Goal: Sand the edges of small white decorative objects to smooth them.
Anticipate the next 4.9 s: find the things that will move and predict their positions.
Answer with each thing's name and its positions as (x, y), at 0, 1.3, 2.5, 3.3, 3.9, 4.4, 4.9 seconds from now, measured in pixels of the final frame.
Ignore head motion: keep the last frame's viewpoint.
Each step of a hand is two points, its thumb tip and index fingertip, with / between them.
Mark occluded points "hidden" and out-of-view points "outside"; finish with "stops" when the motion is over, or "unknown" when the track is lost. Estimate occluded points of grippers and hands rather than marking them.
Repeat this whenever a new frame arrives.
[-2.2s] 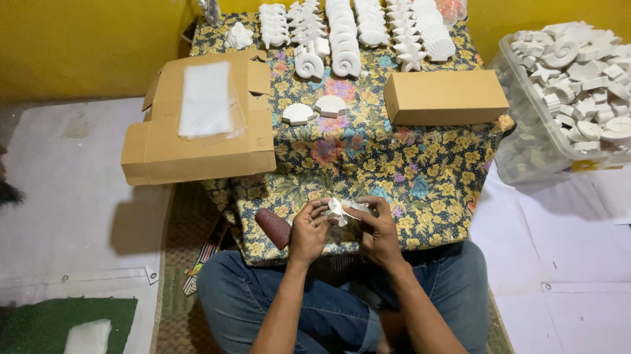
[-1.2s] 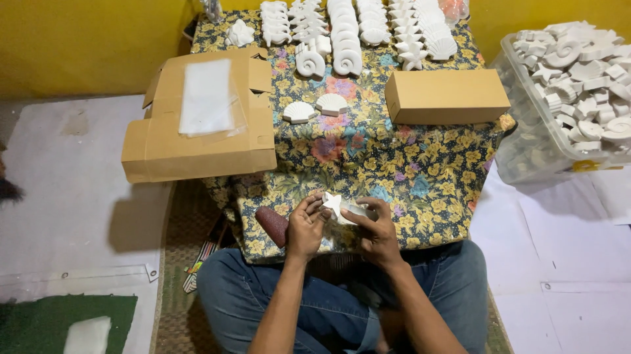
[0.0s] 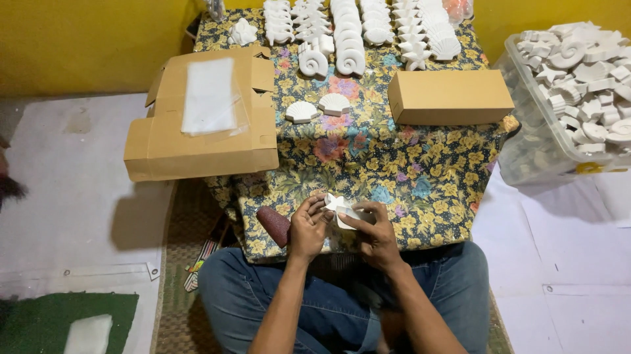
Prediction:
small folded sandpaper piece: (350, 217) (349, 212) (350, 213) (355, 203) (371, 218) (353, 247) (352, 238)
left hand: (332, 210)/(324, 195) (334, 212)/(325, 194) (330, 211)/(323, 196) (335, 215)/(328, 195) (338, 222)/(327, 200) stops
right hand: (357, 224)/(340, 217) (358, 221)/(339, 211) (355, 221)/(341, 212) (367, 212)/(348, 202) (362, 224)/(371, 187) (360, 260)/(336, 214) (360, 255)/(341, 206)

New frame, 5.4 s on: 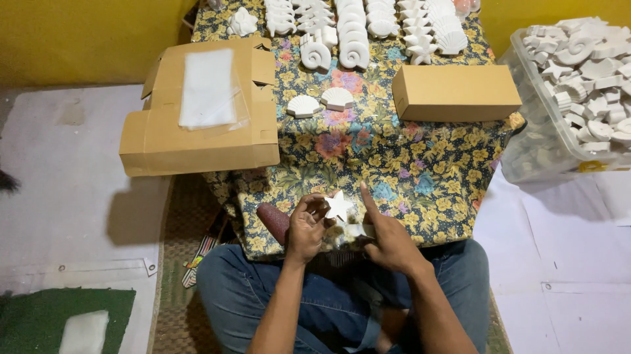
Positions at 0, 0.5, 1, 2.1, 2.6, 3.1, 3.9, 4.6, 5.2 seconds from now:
small folded sandpaper piece: (360, 231) (361, 234) (356, 238) (363, 207) (358, 205) stops
right hand: (368, 245)/(363, 186) (368, 250)/(361, 190) (369, 253)/(354, 197) (357, 211)/(359, 204) (357, 208)/(353, 200) (357, 211)/(350, 205) (356, 209)/(348, 203) (353, 215)/(347, 207) (353, 214)/(346, 206)

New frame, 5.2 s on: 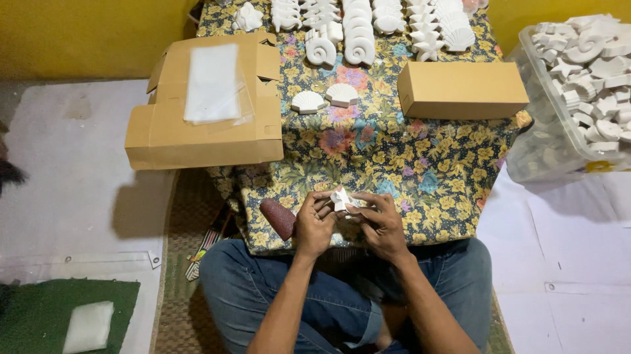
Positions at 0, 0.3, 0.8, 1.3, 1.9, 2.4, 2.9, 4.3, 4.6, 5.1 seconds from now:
small folded sandpaper piece: (357, 204) (357, 204) (358, 204) (360, 201) (383, 206) (370, 225) (355, 249) (366, 234) (368, 239) (362, 243)
right hand: (355, 214)/(348, 206) (356, 214)/(348, 207) (351, 216)/(346, 208) (354, 211)/(348, 205) (381, 207)/(381, 182) (355, 242)/(368, 189) (343, 261)/(338, 218) (353, 243)/(355, 197) (353, 248)/(348, 228) (343, 252)/(340, 218)

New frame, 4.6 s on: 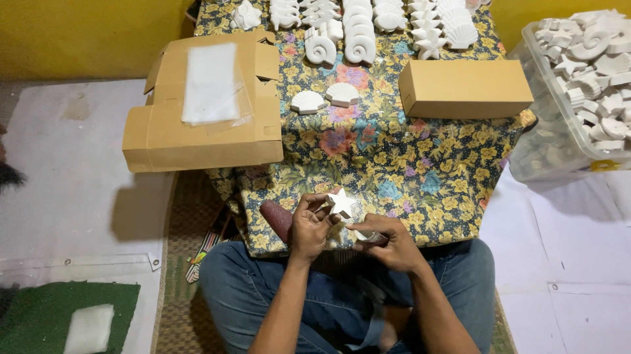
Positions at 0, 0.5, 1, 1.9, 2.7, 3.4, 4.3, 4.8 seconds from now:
white plaster star: (341, 204) (339, 203) (345, 210) (350, 216) (349, 217) (328, 214) (326, 210) (326, 209)
small folded sandpaper piece: (369, 237) (363, 241) (364, 230) (372, 237) (379, 233) (388, 226) (383, 228) (380, 230)
left hand: (341, 215)/(327, 198) (333, 210)/(325, 192) (340, 215)/(335, 193) (340, 217)/(346, 199) (343, 216)/(345, 196) (326, 221)/(325, 201) (317, 216)/(325, 193) (315, 213)/(324, 189)
right hand: (353, 246)/(348, 227) (344, 251)/(341, 216) (350, 245)/(355, 189) (365, 253)/(354, 188) (375, 247)/(364, 180) (367, 231)/(380, 175) (369, 235)/(379, 190) (365, 234)/(376, 190)

